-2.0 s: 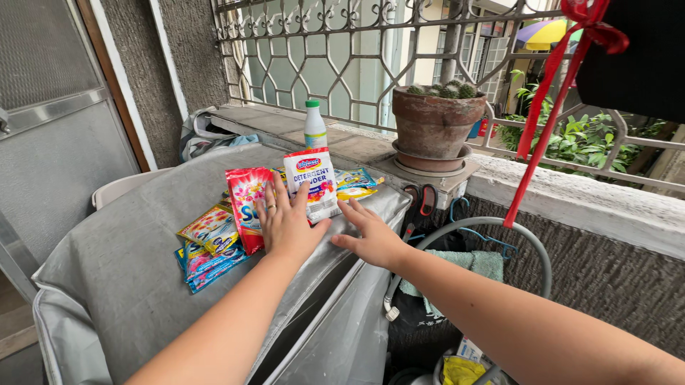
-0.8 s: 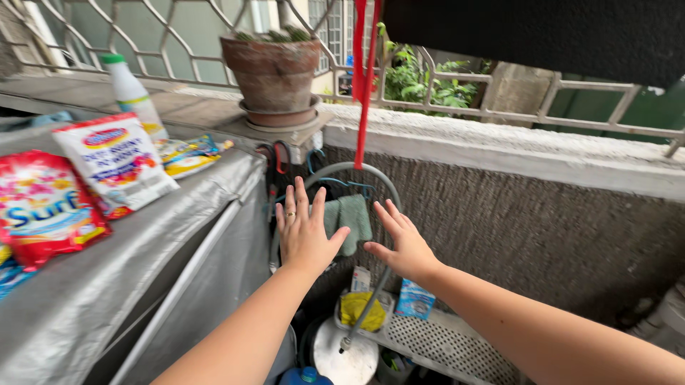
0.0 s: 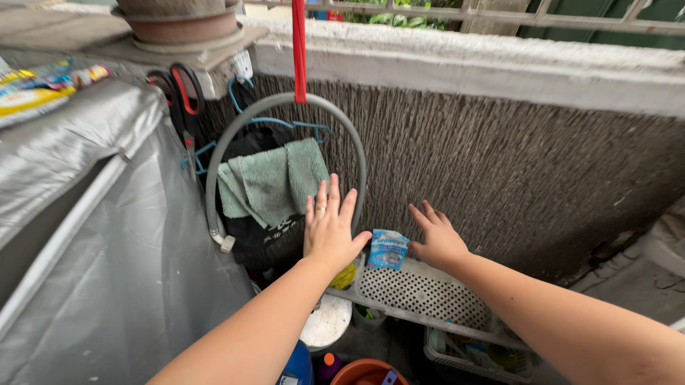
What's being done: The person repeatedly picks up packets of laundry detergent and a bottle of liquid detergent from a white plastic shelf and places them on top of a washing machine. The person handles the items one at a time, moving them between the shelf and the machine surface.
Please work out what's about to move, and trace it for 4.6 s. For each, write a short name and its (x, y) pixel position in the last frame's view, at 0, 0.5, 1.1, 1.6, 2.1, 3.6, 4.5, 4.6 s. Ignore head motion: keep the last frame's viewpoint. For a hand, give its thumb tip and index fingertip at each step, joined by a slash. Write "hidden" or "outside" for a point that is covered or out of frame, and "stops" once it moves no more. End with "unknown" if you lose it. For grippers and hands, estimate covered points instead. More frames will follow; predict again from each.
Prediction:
blue Seaways washing machine cleaner packet: (387, 249) (387, 249) (384, 248) (392, 259) (376, 247) outside outside outside
left hand: (368, 236)/(353, 189) (379, 259)/(373, 221) (379, 268)/(376, 232) (378, 266)/(371, 234) (352, 239)/(325, 208) outside outside outside
right hand: (410, 248)/(411, 204) (410, 261)/(404, 232) (395, 258)/(388, 243) (401, 240)/(392, 237) (383, 212)/(368, 210) (76, 193)/(93, 196) outside outside

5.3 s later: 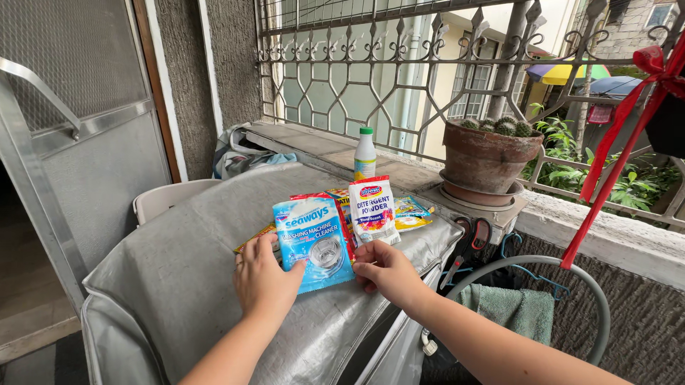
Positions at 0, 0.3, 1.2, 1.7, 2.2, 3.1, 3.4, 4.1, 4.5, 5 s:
blue Seaways washing machine cleaner packet: (314, 244) (312, 250) (308, 245) (307, 254) (302, 260) stops
white and red detergent powder packet: (374, 211) (374, 211) (374, 211) (374, 211) (374, 211) (374, 211) (370, 215) (413, 212) (467, 237) (532, 283)
left hand: (302, 263)/(274, 238) (311, 265)/(275, 238) (314, 258)/(281, 227) (318, 253)/(273, 220) (310, 253)/(257, 221) (368, 190)/(335, 160) (360, 194)/(347, 178) (409, 184)/(404, 166) (477, 215)/(457, 194) (512, 271)/(487, 259)
right hand: (357, 266)/(357, 257) (358, 265)/(358, 257) (342, 278)/(336, 256) (344, 287)/(342, 251) (343, 301)/(344, 259) (382, 259)/(396, 229) (384, 261)/(400, 230) (397, 251)/(420, 225) (450, 259)/(462, 250) (525, 312)/(524, 298)

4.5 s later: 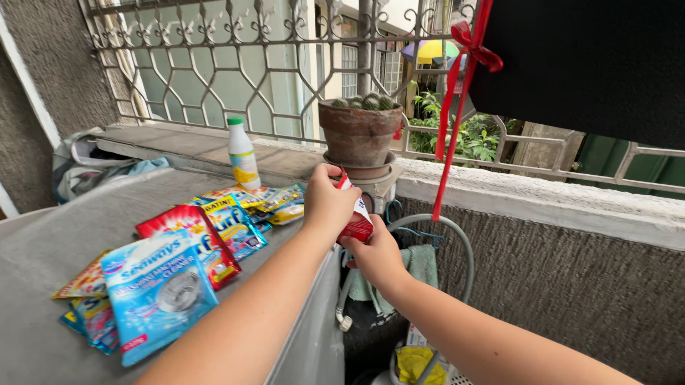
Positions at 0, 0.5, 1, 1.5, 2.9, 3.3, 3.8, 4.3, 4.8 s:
white and red detergent powder packet: (353, 212) (432, 241) (494, 270) (529, 307) (533, 346) (518, 356) (507, 361) (529, 364) (529, 364)
left hand: (359, 189)/(339, 172) (398, 234)/(378, 228) (453, 283)/(429, 268) (480, 325)/(474, 317) (479, 361)/(479, 355) (467, 368)/(463, 363) (469, 382)/(463, 372) outside outside
right hand: (341, 237)/(352, 225) (413, 268)/(412, 256) (462, 295)/(459, 286) (500, 341)/(494, 328) (520, 376)/(517, 376) (503, 375)/(501, 374) (496, 374)/(495, 375) outside outside

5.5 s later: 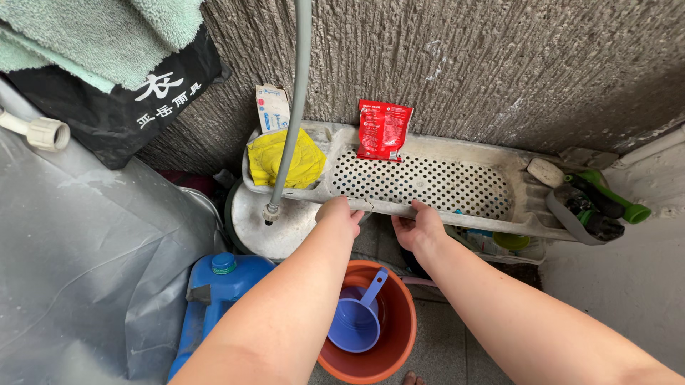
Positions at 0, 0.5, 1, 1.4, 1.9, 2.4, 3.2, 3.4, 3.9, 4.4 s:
left hand: (343, 198)/(340, 200) (348, 197)/(351, 203) (333, 190)/(341, 208) (327, 175)/(347, 196) (282, 131)/(335, 145) outside/(159, 10) unknown
right hand: (415, 202)/(409, 202) (412, 202)/(405, 205) (416, 201)/(393, 215) (439, 178)/(391, 189) (483, 113)/(385, 126) outside unknown

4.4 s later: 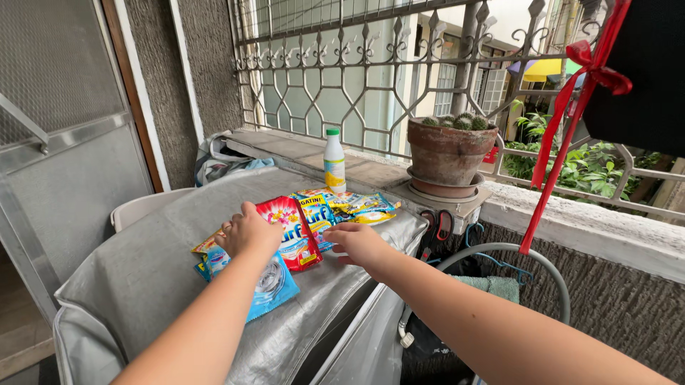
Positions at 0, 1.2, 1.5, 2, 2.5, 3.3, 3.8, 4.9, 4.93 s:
red Surf packet: (289, 232) (347, 203) (410, 225) (498, 303) (573, 357) outside outside outside outside
left hand: (278, 225)/(250, 212) (332, 184)/(318, 170) (394, 206)/(381, 191) (483, 283)/(474, 268) (535, 338)/(535, 329) outside outside outside outside
right hand: (326, 235)/(324, 237) (384, 235)/(387, 228) (435, 241)/(435, 237) (522, 315)/(518, 318) (602, 375)/(595, 375) outside outside outside outside

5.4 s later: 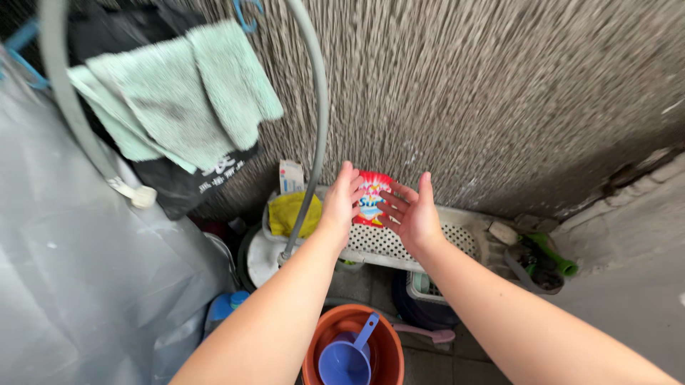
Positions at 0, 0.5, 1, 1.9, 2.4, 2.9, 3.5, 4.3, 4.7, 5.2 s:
blue and yellow Surf packet: hidden hidden hidden hidden hidden hidden hidden hidden outside (260, 75)
left hand: (345, 168)/(355, 173) (300, 129)/(342, 135) outside/(273, 32) unknown
right hand: (427, 176)/(389, 184) (463, 135)/(391, 144) (495, 8)/(341, 45) unknown

